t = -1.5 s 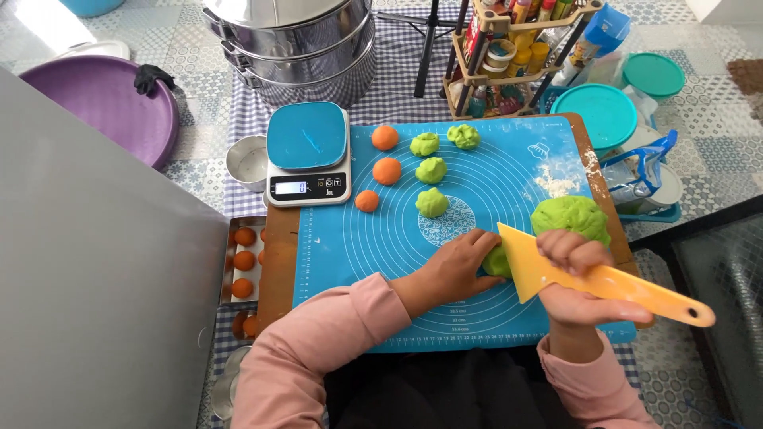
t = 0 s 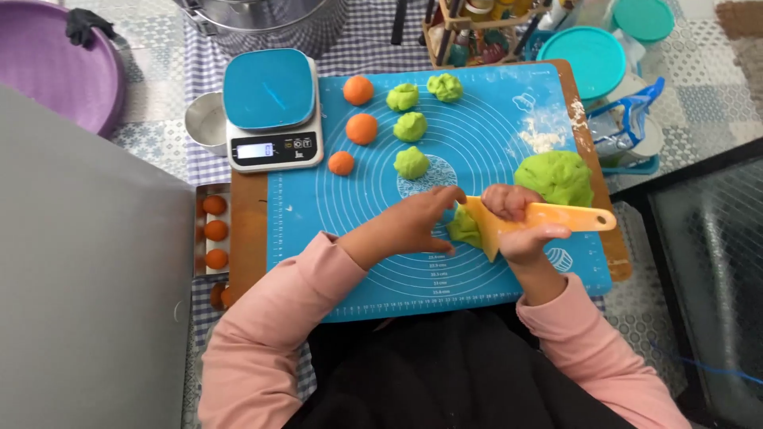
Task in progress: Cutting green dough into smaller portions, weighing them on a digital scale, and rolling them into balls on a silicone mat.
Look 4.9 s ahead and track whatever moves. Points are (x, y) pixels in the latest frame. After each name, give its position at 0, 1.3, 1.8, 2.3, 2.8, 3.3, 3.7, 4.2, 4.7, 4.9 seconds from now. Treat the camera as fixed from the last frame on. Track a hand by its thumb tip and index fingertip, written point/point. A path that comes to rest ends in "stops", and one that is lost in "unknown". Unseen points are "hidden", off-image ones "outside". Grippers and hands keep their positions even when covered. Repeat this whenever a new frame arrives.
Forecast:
yellow plastic dough scraper: (525, 219) (513, 226) (520, 225) (524, 277) (516, 266) stops
lumpy green dough ball: (465, 226) (468, 219) (463, 216) (410, 164) (207, 92) (264, 81) (260, 94) stops
left hand: (453, 255)/(464, 203) (469, 234)/(463, 205) (474, 230)/(465, 206) (440, 171)/(435, 153) (212, 53)/(220, 78) (276, 89)/(258, 65) (279, 84)/(247, 59) (275, 82)/(247, 61) (271, 83)/(250, 67) (274, 82)/(254, 65)
right hand: (569, 236)/(521, 220) (546, 242)/(508, 217) (555, 235)/(513, 223) (543, 297)/(513, 272) (531, 287)/(508, 265) (540, 283)/(513, 261) (542, 282)/(515, 260) (538, 280)/(513, 260) stops

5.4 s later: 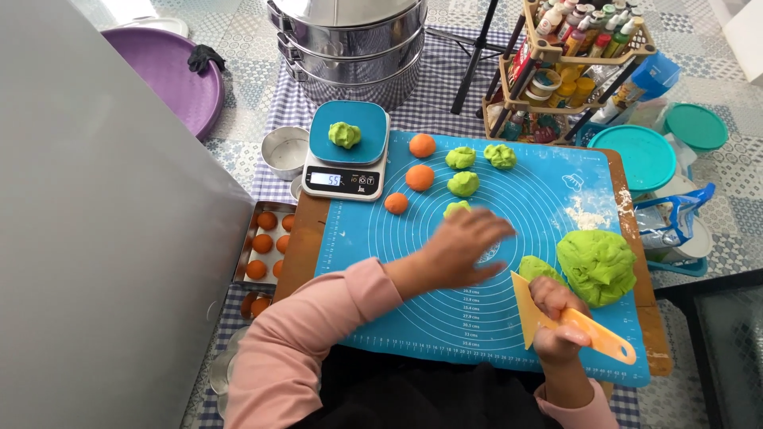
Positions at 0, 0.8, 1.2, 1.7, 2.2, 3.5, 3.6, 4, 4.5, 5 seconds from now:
yellow plastic dough scraper: (565, 321) (565, 324) (566, 324) (623, 354) (621, 335) (580, 309) (579, 301) (571, 292) (565, 295) (572, 311)
thick green dough chunk: (538, 269) (538, 269) (544, 273) (546, 287) (537, 292) hidden hidden hidden hidden hidden
left hand: (506, 268)/(517, 235) (515, 296)/(536, 258) (516, 287)/(537, 260) (522, 301)/(525, 274) (530, 301)/(533, 283) (526, 298)/(533, 273) (526, 297)/(532, 272) (526, 296)/(528, 272) (528, 306)/(527, 271) (523, 295)/(527, 270)
right hand: (582, 338)/(554, 319) (581, 342)/(552, 321) (581, 341)/(554, 322) (683, 385)/(612, 349) (664, 382)/(607, 336) (607, 339)/(567, 305) (604, 329)/(565, 299) (592, 314)/(558, 291) (582, 316)/(551, 293) (595, 331)/(561, 310)

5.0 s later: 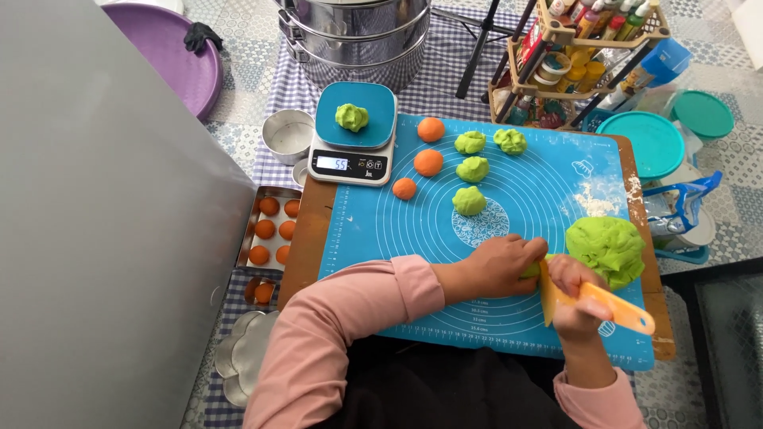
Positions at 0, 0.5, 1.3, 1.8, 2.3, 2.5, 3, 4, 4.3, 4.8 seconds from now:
yellow plastic dough scraper: (587, 298) (595, 306) (585, 307) (589, 306) (594, 306) (576, 298) (556, 277) (554, 298) (574, 292) (577, 292)
small green dough piece: (531, 271) (526, 279) (521, 255) (521, 255) (514, 255) (513, 252) (516, 245) (518, 251) stops
tiny green dough bit: hidden hidden hidden hidden hidden hidden hidden (499, 261) (461, 226) (397, 165)
left hand: (534, 282)/(539, 257) (536, 290)/(535, 271) (490, 204)/(497, 175) (418, 171)/(426, 141) (509, 268)/(512, 249) (506, 264)/(507, 260) (501, 265)/(503, 263) (500, 268)/(507, 256) (499, 258)/(500, 254) (416, 144)/(421, 139)
right hand: (611, 318)/(574, 297) (624, 323)/(584, 304) (601, 326)/(572, 306) (615, 328)/(575, 304) (644, 340)/(588, 303) (608, 322)/(566, 297) (584, 289)/(549, 278) (553, 292)/(542, 295) (579, 279)/(563, 290) (583, 276)/(568, 288)

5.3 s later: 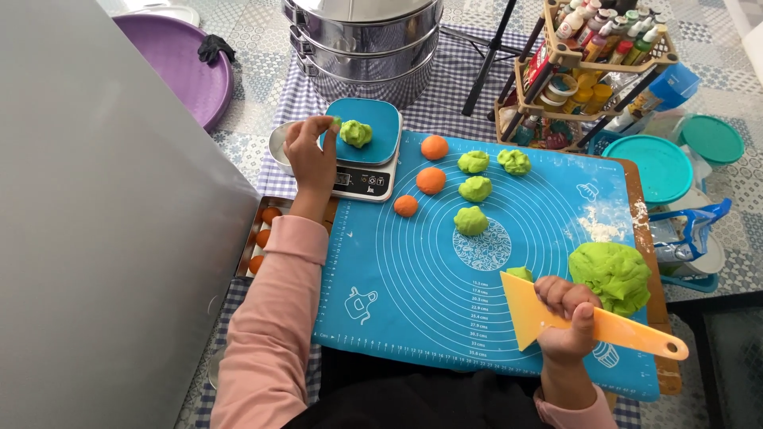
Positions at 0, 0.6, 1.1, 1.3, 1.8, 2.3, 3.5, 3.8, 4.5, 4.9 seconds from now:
yellow plastic dough scraper: (578, 322) (578, 321) (578, 322) (578, 322) (579, 321) (580, 323) (705, 367) (706, 372) (727, 395) (724, 389)
lumpy green dough ball: (355, 133) (355, 133) (355, 133) (355, 133) (357, 130) (360, 131) (466, 238) (510, 223) (530, 194) (520, 194)
left hand: (336, 125)/(333, 124) (351, 127)/(354, 116) (320, 122)/(325, 116) (323, 123)/(327, 119) (365, 138)/(345, 107) (371, 139)/(355, 112) (481, 241)/(481, 243) (529, 223)/(533, 226) (538, 215)/(543, 172) (529, 309)/(540, 264)
right hand: (582, 306)/(569, 317) (583, 308)/(568, 318) (584, 309)/(569, 319) (584, 309)/(568, 320) (584, 307)/(569, 319) (586, 307)/(570, 319) (751, 395)/(677, 356) (741, 391)/(674, 363) outside/(697, 381) (762, 406)/(694, 378)

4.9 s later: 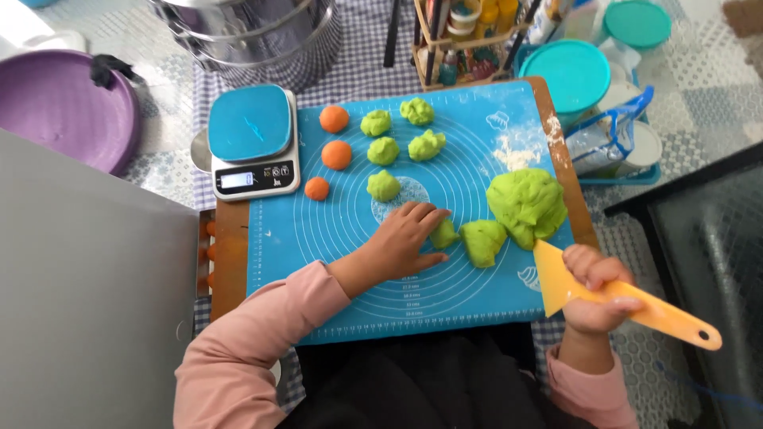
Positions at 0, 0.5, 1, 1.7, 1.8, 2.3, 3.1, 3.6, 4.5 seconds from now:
yellow plastic dough scraper: (610, 294) (600, 283) (575, 277) (577, 275) (572, 276) (586, 281) (514, 283) (479, 270) (496, 260)
thick green dough chunk: (483, 241) (483, 241) (483, 241) (483, 241) (483, 241) (473, 248) (441, 238) (425, 235) (425, 235)
small green dough piece: (444, 234) (429, 225) (238, 119) stops
left hand: (447, 260)/(449, 213) (434, 243)/(431, 213) (250, 127)/(225, 117) (418, 218)/(412, 181) (458, 274)/(472, 234) (460, 264)/(466, 234) (454, 252)/(454, 243) (450, 251)/(443, 247) (327, 152)/(322, 146)
right hand: (635, 304)/(591, 288) (624, 282)/(585, 277) (578, 275)/(561, 268) (585, 274)/(563, 265) (580, 276)/(560, 267) (617, 277)/(579, 273) (546, 293)/(510, 275) (488, 279)/(477, 265) (523, 260)/(490, 256)

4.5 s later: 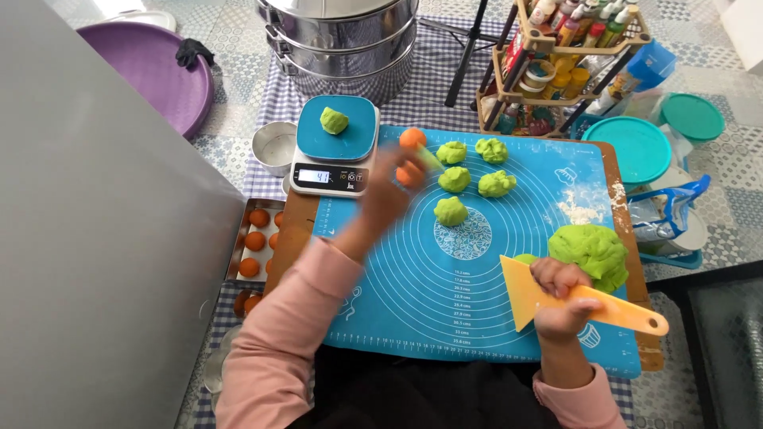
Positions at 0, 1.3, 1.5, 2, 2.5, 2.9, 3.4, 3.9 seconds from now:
yellow plastic dough scraper: (570, 302) (575, 306) (577, 306) (577, 305) (616, 319) (627, 310) (596, 310) (559, 299)
thin green dough sliver: (428, 157) (330, 138) stops
left hand: (424, 165)/(423, 159) (300, 122)/(296, 136) (285, 120)/(282, 131) (293, 121)/(293, 132) (480, 224)/(482, 216) (520, 291)/(523, 253) (516, 284)/(517, 271) (501, 280)/(499, 279)
right hand: (604, 306)/(560, 297) (596, 301)/(563, 302) (595, 298)/(564, 302) (592, 296)/(564, 302) (647, 328)/(613, 322) (659, 315)/(619, 310) (622, 326)/(579, 312) (579, 299)/(547, 299)

